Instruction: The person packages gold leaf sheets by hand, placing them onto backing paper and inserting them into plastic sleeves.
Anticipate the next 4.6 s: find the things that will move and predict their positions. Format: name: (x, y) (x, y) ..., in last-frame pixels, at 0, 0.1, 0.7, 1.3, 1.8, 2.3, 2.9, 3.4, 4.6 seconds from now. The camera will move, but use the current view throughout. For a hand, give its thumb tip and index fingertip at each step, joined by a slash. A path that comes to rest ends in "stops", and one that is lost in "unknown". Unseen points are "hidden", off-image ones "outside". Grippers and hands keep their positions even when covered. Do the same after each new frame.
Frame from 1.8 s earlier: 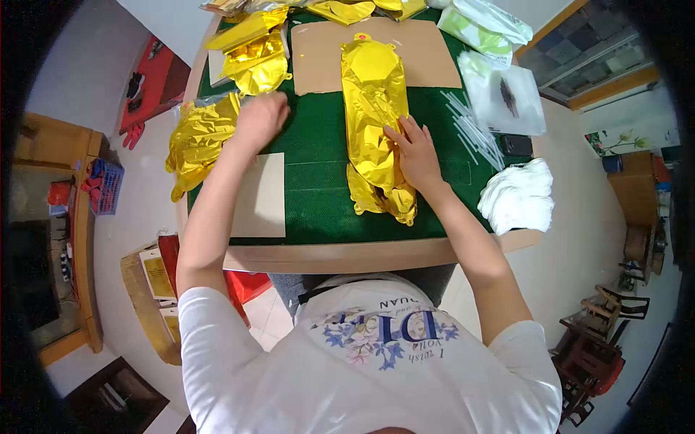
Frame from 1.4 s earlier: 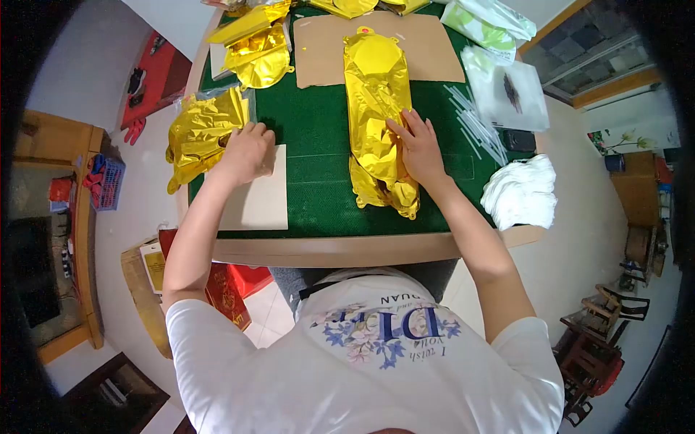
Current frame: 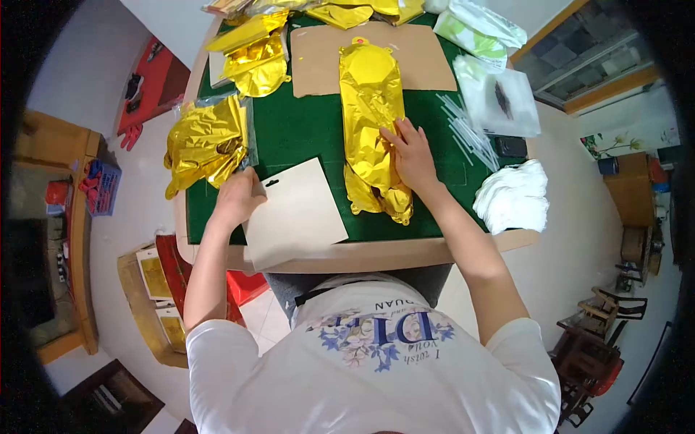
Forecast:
beige backing card with hang slot: (292, 213) (285, 190) (366, 86) (370, 94) (370, 98) stops
gold foil balloon sheet: (374, 130) (374, 130) (374, 130) (374, 130) (374, 130) (374, 130) (374, 130) (374, 130) (372, 146)
left hand: (260, 198)/(252, 184) (251, 176)/(248, 168) (358, 120)/(367, 96) (365, 134)/(371, 119) (362, 135)/(367, 124) (338, 139)/(347, 130) stops
right hand: (398, 145)/(384, 129) (398, 146)/(384, 130) (398, 145)/(385, 129) (414, 144)/(409, 123) (414, 139)/(404, 123) (420, 138)/(410, 123) (417, 162)/(418, 143) (418, 159)/(414, 133) (403, 149)/(395, 134)

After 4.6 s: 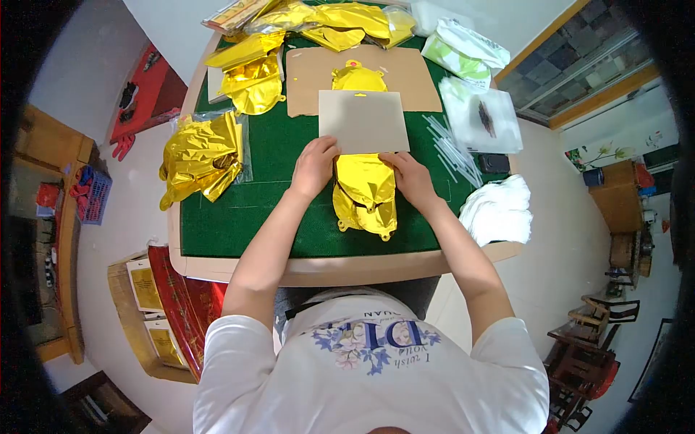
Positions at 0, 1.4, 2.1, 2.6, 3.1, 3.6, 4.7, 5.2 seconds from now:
gold foil balloon sheet: (364, 163) (368, 165) (365, 119) (361, 115) stops
right hand: (390, 168)/(383, 153) (387, 160)/(382, 151) (381, 145)/(387, 136) (389, 136)/(396, 124) (353, 146)/(346, 128) (367, 136)/(365, 118) (389, 127)/(392, 131) (401, 126)/(410, 127)

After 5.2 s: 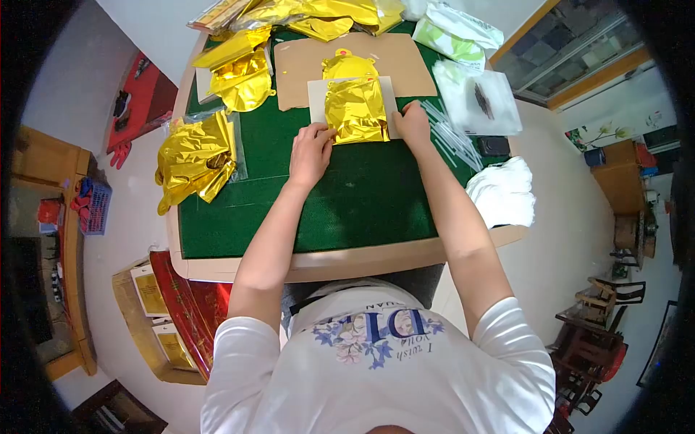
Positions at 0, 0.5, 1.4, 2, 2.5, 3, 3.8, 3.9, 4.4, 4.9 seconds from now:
beige backing card with hang slot: (353, 110) (354, 110) (354, 109) (354, 109) (359, 136) (361, 173) stops
gold foil balloon sheet: (354, 102) (353, 104) (356, 103) (356, 101) (360, 128) (362, 159) stops
left hand: (329, 142)/(332, 132) (329, 141)/(333, 130) (330, 142)/(333, 132) (329, 141)/(332, 131) (330, 171)/(335, 161) (377, 209)/(379, 181) (383, 209)/(382, 177) (383, 209)/(382, 176) (384, 209)/(382, 176) (385, 200)/(377, 168)
right hand: (396, 112)/(405, 113) (386, 157)/(376, 143) (388, 135)/(394, 138) (394, 125)/(403, 127) (399, 160)/(404, 158) (404, 196)/(410, 194) (388, 175)/(395, 181) (388, 174)/(394, 179) stops

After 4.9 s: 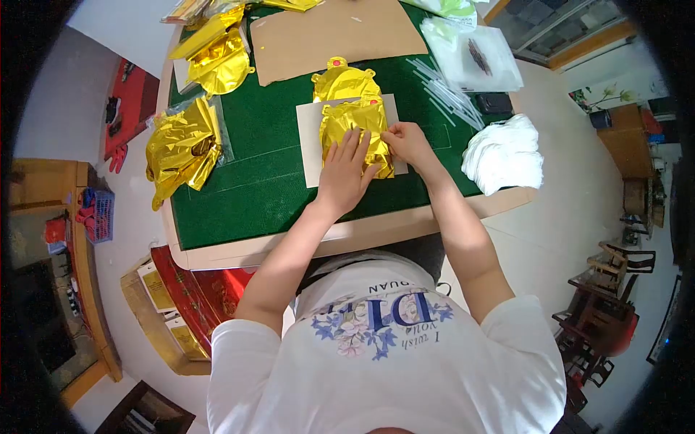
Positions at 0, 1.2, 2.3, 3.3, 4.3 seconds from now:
right hand: (381, 134)/(385, 139) (384, 151)/(391, 157) (394, 173)/(400, 174) (412, 186)/(399, 167) (397, 128)/(406, 132)

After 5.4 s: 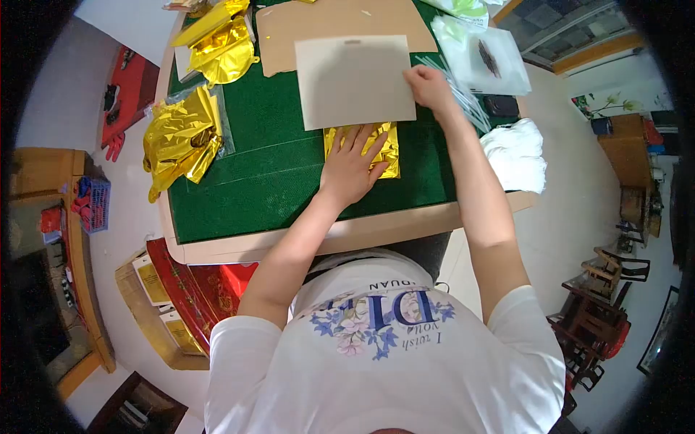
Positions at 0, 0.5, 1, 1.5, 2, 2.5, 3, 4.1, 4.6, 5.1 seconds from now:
left hand: (386, 164)/(384, 134) (385, 164)/(383, 134) (385, 165)/(382, 134) (334, 132)/(341, 107) (320, 127)/(332, 108) (321, 127)/(332, 108) (322, 126)/(332, 107) (340, 135)/(332, 109) (339, 135)/(332, 108) (318, 129)/(330, 109)
right hand: (404, 70)/(406, 77) (399, 114)/(386, 101) (399, 118)/(384, 105) (397, 117)/(384, 103) (415, 120)/(409, 103) (409, 142)/(404, 119) (397, 140)/(388, 109) (405, 172)/(402, 145) (392, 134)/(380, 115) (393, 126)/(385, 112)

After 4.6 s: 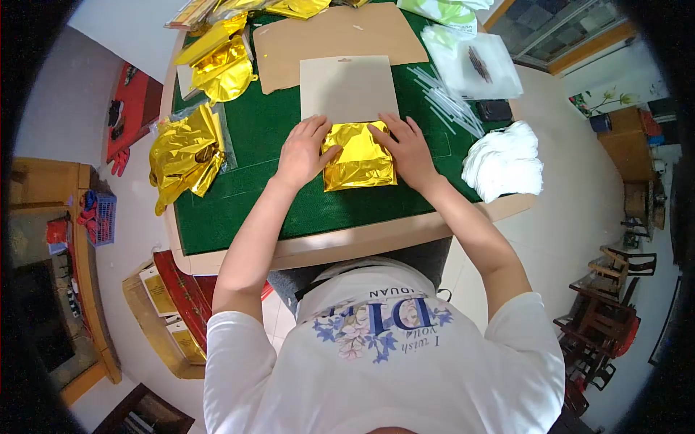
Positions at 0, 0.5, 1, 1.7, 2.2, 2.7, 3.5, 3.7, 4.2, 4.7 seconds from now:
gold foil balloon sheet: (358, 153) (360, 150) (360, 151) (361, 138) (352, 91) stops
left hand: (335, 147)/(328, 122) (315, 143)/(325, 124) (320, 149)/(330, 128) (319, 134)/(325, 121) (323, 116)/(318, 116) (318, 111)/(314, 116) (317, 75)/(316, 76) stops
right hand: (387, 145)/(374, 126) (387, 136)/(378, 123) (387, 136)/(379, 125) (389, 127)/(386, 119) (385, 110)/(391, 111) (386, 108)/(386, 98) (386, 113)/(374, 94) (385, 114)/(372, 95) (387, 113)/(377, 93) (388, 111)/(384, 89)

